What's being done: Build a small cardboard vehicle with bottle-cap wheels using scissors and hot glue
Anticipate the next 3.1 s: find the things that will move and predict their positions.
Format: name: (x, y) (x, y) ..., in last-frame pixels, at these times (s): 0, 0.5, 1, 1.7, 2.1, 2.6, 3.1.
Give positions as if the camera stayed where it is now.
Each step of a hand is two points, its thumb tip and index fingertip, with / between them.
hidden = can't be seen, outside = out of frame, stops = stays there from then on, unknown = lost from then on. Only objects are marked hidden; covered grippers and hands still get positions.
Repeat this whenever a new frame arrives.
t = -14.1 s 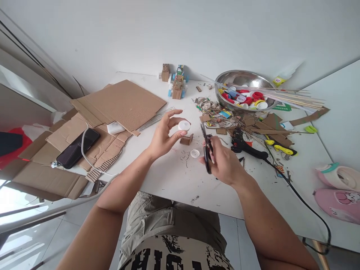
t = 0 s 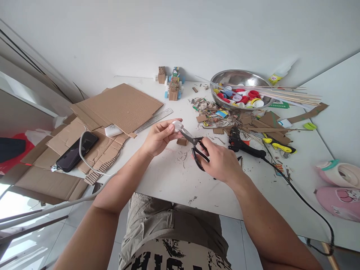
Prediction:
left hand: (177, 124)/(179, 123) (178, 121)/(176, 121) (176, 122)/(173, 123) (175, 124)/(170, 121) (177, 123)/(173, 123) stops
right hand: (192, 152)/(200, 153) (194, 147)/(197, 148) (190, 146)/(191, 145) (190, 144)/(192, 153) (191, 147)/(193, 150) (185, 154)/(195, 156) (191, 152)/(198, 151)

